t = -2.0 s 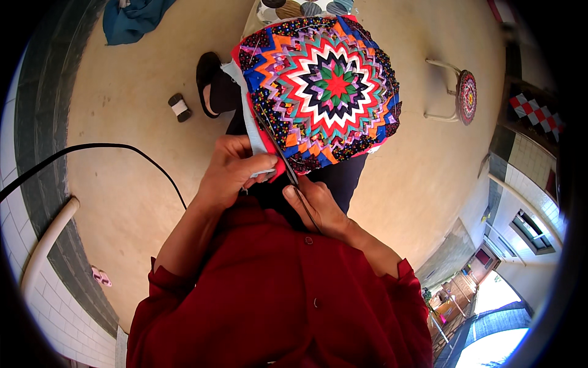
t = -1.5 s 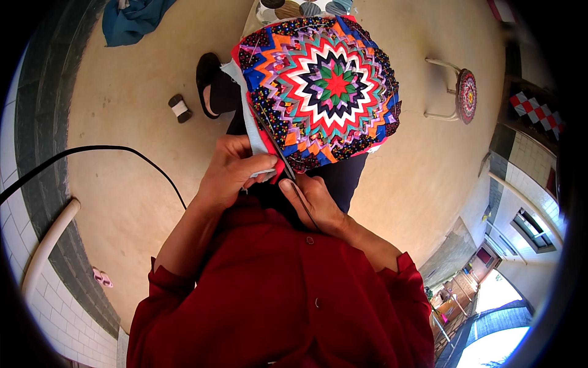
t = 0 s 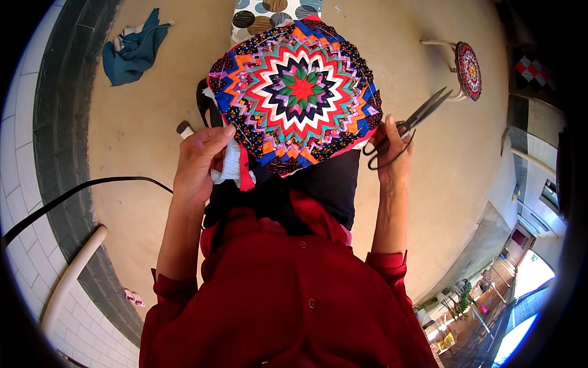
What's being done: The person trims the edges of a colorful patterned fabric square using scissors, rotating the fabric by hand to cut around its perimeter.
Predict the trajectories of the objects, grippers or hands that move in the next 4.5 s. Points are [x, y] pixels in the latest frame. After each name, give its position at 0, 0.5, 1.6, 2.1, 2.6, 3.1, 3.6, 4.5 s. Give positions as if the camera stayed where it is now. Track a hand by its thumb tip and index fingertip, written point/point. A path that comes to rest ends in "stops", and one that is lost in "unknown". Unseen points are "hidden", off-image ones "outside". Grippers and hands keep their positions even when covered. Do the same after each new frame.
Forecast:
large black scissors: [409, 124] [429, 81] [327, 214] [325, 207] [327, 209] [317, 202] [297, 189] [289, 180]
light blue fabric strip: [230, 162] [251, 172] [240, 158] [239, 157] [240, 157] [238, 155] stops
left hand: [230, 130]/[231, 135] [254, 144]/[255, 142] [257, 160]/[262, 167] [256, 163]/[260, 168] [249, 152]/[256, 166] [251, 159]/[259, 169] [254, 161]/[263, 169] [256, 160]/[263, 166]
right hand: [391, 119]/[388, 129] [400, 75]/[405, 83] [339, 247]/[342, 230] [330, 234]/[342, 222] [333, 234]/[345, 223] [321, 225]/[337, 216] [297, 218]/[311, 204] [286, 201]/[305, 193]

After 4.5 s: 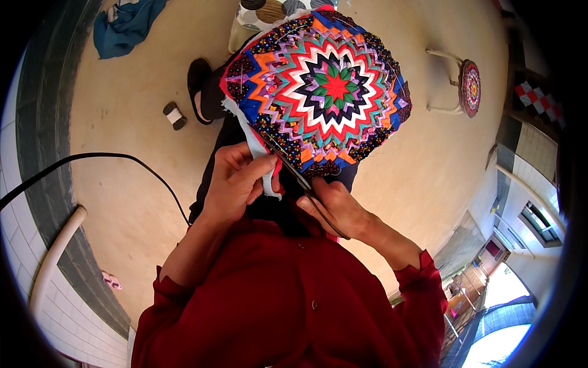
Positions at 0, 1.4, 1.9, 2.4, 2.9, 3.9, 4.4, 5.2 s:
large black scissors: [300, 179] [292, 171] [287, 166] [324, 222] [315, 172] [308, 177] [318, 194] [332, 207]
light blue fabric strip: [254, 147] [256, 148] [255, 148] [255, 153] [254, 147] [257, 152] [262, 162] [261, 167]
left hand: [273, 158]/[280, 165] [271, 159]/[278, 165] [272, 158]/[276, 165] [227, 110]/[250, 123] [229, 100]/[247, 115] [254, 105]/[246, 120] [264, 136]/[259, 139] [262, 151]/[262, 145]
right hand: [297, 203]/[314, 193] [285, 193]/[300, 188] [281, 192]/[298, 184] [329, 253]/[352, 230] [335, 199]/[317, 210] [323, 204]/[324, 215] [334, 224]/[336, 229] [348, 239]/[345, 234]

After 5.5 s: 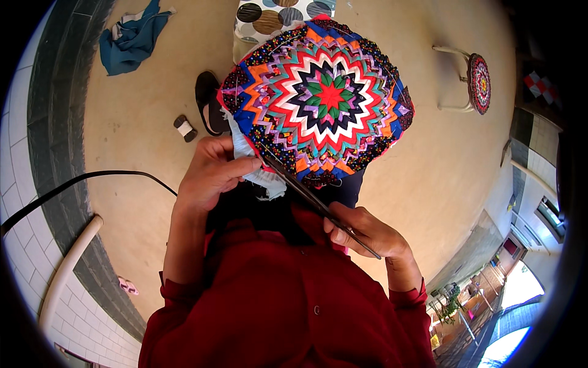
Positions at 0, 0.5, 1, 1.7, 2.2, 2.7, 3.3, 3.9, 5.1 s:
large black scissors: [317, 203] [292, 186] [290, 189] [289, 187] [290, 186] [285, 182] stops
light blue fabric strip: [257, 176] [247, 155] [248, 162] [250, 164] [251, 164] [251, 164] [251, 163] [248, 157] [243, 148]
left hand: [256, 165]/[259, 153] [258, 160]/[255, 157] [240, 127]/[235, 145] [246, 138]/[236, 144] [245, 139]/[234, 148] [244, 140]/[241, 144] [247, 140]/[239, 146] [234, 129]/[236, 128] [216, 127]/[223, 127]
right hand: [330, 235]/[335, 231] [298, 213]/[302, 214] [291, 213]/[300, 214] [288, 215]/[301, 210] [295, 213]/[296, 210] [282, 206]/[294, 200] [280, 205]/[292, 199] [286, 203]/[296, 204] [284, 210]/[297, 206]

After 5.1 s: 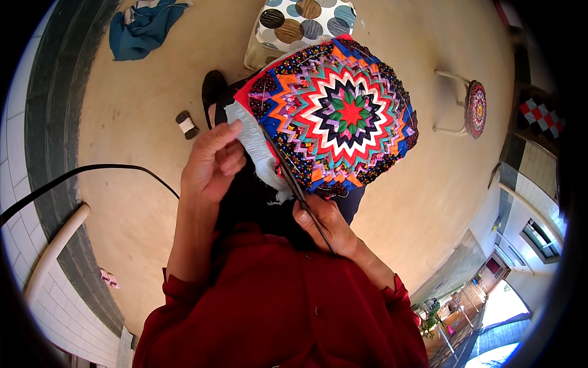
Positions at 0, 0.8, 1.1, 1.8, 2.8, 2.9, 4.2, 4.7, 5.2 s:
large black scissors: [293, 184] [294, 189] [294, 187] [293, 181] [289, 179] [290, 180] [307, 189] [308, 196] [304, 190]
light blue fabric strip: [257, 151] [258, 147] [255, 145] [253, 143] [253, 142] [253, 142] [258, 159] [259, 162] [260, 164]
left hand: [233, 127]/[239, 128] [264, 148]/[259, 152] [268, 147]/[268, 144] [266, 148]/[269, 140] [265, 150]/[267, 140] [264, 150]/[266, 140] [247, 112]/[252, 123] [258, 137]/[261, 127] [259, 135]/[260, 126]
right hand: [292, 215]/[302, 212] [291, 215]/[302, 212] [291, 217]/[305, 210] [286, 204]/[293, 189] [288, 206]/[297, 204] [292, 210]/[298, 208] [316, 219]/[315, 228] [313, 232]/[323, 229] [307, 227]/[321, 229]

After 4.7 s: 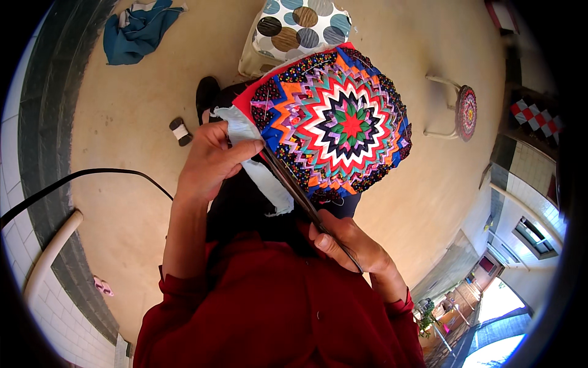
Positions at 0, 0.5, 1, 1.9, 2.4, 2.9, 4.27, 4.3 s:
large black scissors: [306, 204] [303, 199] [288, 183] [289, 179] [289, 187] [316, 221] [397, 197] [397, 194]
light blue fabric strip: [258, 172] [259, 174] [257, 171] [253, 152] [250, 153] [252, 172] stops
left hand: [257, 147]/[259, 137] [258, 145]/[258, 136] [256, 149]/[259, 133] [240, 110]/[246, 100] [239, 109]/[248, 109] [243, 115]/[252, 129] [236, 88]/[246, 97] [238, 87]/[246, 97]
right hand: [312, 240]/[321, 235] [307, 235]/[319, 235] [283, 207]/[303, 208] [281, 207]/[303, 203] [290, 221]/[302, 219] [333, 256]/[327, 253] [380, 197]/[376, 200] [383, 191]/[378, 194]

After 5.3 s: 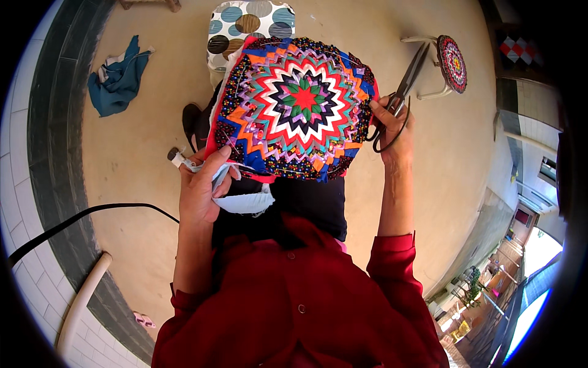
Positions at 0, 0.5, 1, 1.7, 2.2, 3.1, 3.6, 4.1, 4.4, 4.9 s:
colorful patchwork fabric square: [298, 107] [295, 107] [291, 108] [291, 108] [290, 106] [289, 108] [290, 109] [292, 117] [292, 116] [288, 114]
large black scissors: [401, 95] [404, 153] [384, 177] [377, 188] [377, 195] [307, 207] [305, 218] [319, 224] [322, 214] [323, 216]
light blue fabric strip: [234, 202] [233, 201] [204, 204] [156, 180] [167, 175] hidden hidden hidden hidden hidden
left hand: [224, 149]/[230, 154] [231, 187]/[231, 181] [198, 208]/[199, 203] [113, 190]/[125, 166] [153, 177]/[154, 173] [208, 122]/[212, 114] [229, 139]/[233, 138] [241, 173]/[241, 171] [241, 180]/[241, 179] [231, 184]/[236, 181]
right hand: [373, 102]/[381, 106] [387, 154]/[387, 161] [368, 180]/[371, 187] [359, 198]/[364, 201] [362, 207]/[360, 207] [315, 240]/[313, 229] [311, 247]/[315, 235] [328, 253]/[331, 243] [327, 240]/[334, 228] [330, 243]/[342, 228]

